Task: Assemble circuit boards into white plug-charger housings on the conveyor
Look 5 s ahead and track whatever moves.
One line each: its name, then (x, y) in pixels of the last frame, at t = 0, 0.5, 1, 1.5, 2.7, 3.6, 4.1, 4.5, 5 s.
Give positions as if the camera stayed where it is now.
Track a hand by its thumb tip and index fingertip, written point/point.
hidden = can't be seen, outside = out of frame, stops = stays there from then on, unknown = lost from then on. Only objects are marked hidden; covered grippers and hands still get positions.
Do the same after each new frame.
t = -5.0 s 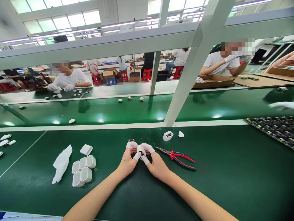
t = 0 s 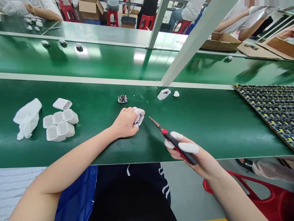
white charger housing: (139, 118) (140, 122) (140, 126) (149, 137) (136, 139) (135, 112) (136, 118) stops
circuit board with white pad: (140, 118) (141, 122) hidden hidden hidden (146, 110) (148, 108) (141, 115) (139, 116)
red-handled needle-nose pliers: (170, 138) (170, 143) (165, 143) (170, 151) (164, 130) (172, 115) stops
left hand: (133, 125)/(143, 115) (135, 127)/(145, 117) (136, 131)/(144, 122) (147, 135)/(142, 134) (138, 146)/(139, 137) (136, 122)/(138, 108) (139, 126)/(140, 114) (140, 126)/(140, 115) (138, 125)/(138, 117)
right hand: (179, 143)/(174, 148) (184, 148)/(177, 151) (174, 144)/(164, 145) (170, 159)/(168, 158) (162, 137)/(160, 120) (142, 108)/(141, 106) (148, 110)/(142, 106) (142, 120)/(140, 107) (141, 121)/(136, 108)

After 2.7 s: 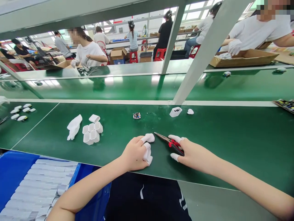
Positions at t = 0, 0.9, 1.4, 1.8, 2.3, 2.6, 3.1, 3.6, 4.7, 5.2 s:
white charger housing: (147, 151) (146, 125) (148, 125) (147, 125) (146, 125) (147, 125) (147, 125) (148, 122) (149, 121) (158, 118)
circuit board with white pad: hidden (155, 126) (156, 123) (151, 129) (149, 130) (150, 130) (149, 131) (148, 131) (149, 132) hidden
red-handled needle-nose pliers: (173, 144) (177, 132) stops
left hand: (149, 158)/(150, 150) (147, 135)/(149, 124) (150, 140)/(151, 129) (151, 140)/(151, 130) (149, 139)/(150, 132) (149, 139)/(150, 132) (149, 139)/(150, 132) (148, 137)/(151, 128) (149, 132)/(145, 122) (145, 159)/(150, 159)
right hand: (174, 153)/(172, 137) (151, 124)/(152, 122) (156, 124)/(152, 121) (152, 134)/(150, 123) (151, 135)/(147, 123) (152, 134)/(147, 123) (151, 136)/(146, 125) (148, 137)/(147, 122) (148, 135)/(147, 126) (161, 141)/(153, 136)

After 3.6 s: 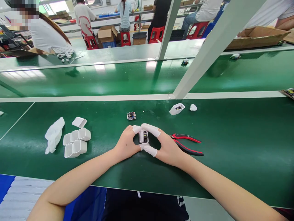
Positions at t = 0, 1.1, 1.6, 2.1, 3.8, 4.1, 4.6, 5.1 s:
white charger housing: (144, 137) (146, 137) (165, 166) (158, 160) (128, 87) stops
circuit board with white pad: (131, 115) (131, 115) (131, 115) (131, 115) (131, 115) (131, 115) (141, 132) (147, 138)
left hand: (144, 144)/(147, 133) (145, 141)/(140, 127) (142, 182)/(147, 184) (147, 159)/(147, 149) (94, 136)/(97, 129) (90, 136)/(98, 128) (127, 129)/(131, 114) (148, 147)/(148, 131)
right hand: (145, 146)/(142, 126) (145, 144)/(143, 132) (161, 159)/(152, 152) (149, 159)/(148, 140) (136, 101)/(136, 94) (130, 122)/(125, 115) (146, 135)/(137, 123) (153, 137)/(143, 136)

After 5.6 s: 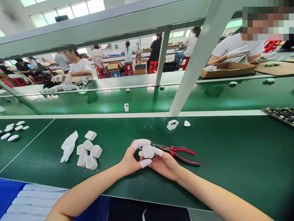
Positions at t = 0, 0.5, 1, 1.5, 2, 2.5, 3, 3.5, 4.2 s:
circuit board with white pad: (147, 152) (146, 155) (146, 152) (147, 149) (155, 141) (157, 139) (155, 138) (155, 139) (152, 145)
white charger housing: (96, 152) (96, 152) (96, 152) (96, 152) (116, 146) (136, 140) (140, 140) (138, 142) (140, 150)
left hand: (151, 161)/(149, 145) (153, 163)/(151, 146) (151, 160)/(148, 146) (146, 157)/(149, 142) (94, 150)/(99, 149) (135, 141)/(136, 132) (144, 146)/(144, 137) (144, 147)/(142, 135) (145, 152)/(145, 144)
right hand: (152, 147)/(146, 150) (150, 150)/(145, 153) (150, 148)/(144, 152) (151, 149)/(145, 147) (159, 136)/(149, 137) (164, 139)/(153, 133) (161, 137)/(153, 134) (161, 137)/(152, 135) (155, 149)/(150, 141)

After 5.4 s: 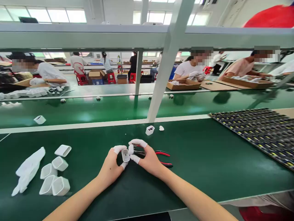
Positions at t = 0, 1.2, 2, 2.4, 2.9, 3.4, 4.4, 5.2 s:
circuit board with white pad: (131, 149) (132, 146) (127, 155) (126, 156) (130, 157) (130, 159) (129, 157) (127, 156)
left hand: (124, 160)/(126, 148) (127, 163)/(125, 152) (127, 165)/(125, 153) (126, 164)/(125, 153) (127, 165)/(125, 154) (129, 166)/(125, 154) (127, 164)/(127, 153) (125, 162)/(127, 150)
right hand: (132, 156)/(131, 144) (134, 145)/(130, 143) (131, 161)/(125, 148) (130, 162)/(124, 149) (129, 161)/(126, 151) (127, 167)/(124, 152) (129, 164)/(123, 152) (129, 162)/(123, 152)

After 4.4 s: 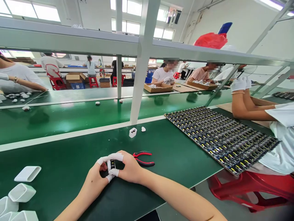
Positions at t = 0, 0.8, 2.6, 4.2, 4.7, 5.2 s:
white charger housing: (109, 167) (101, 168) (104, 176) (102, 120) (88, 122) (88, 122)
white charger housing with circuit board: (133, 132) (133, 132) (133, 132) (132, 132) (116, 147) (111, 155)
left hand: (111, 171)/(110, 159) (108, 170)/(110, 157) (112, 194)/(110, 192) (98, 116)/(95, 116) (112, 150)/(111, 143) (110, 160)/(107, 148)
right hand: (112, 172)/(105, 159) (112, 169)/(105, 160) (114, 173)/(108, 167) (133, 135)/(133, 127) (120, 150)/(117, 144) (114, 160)/(111, 148)

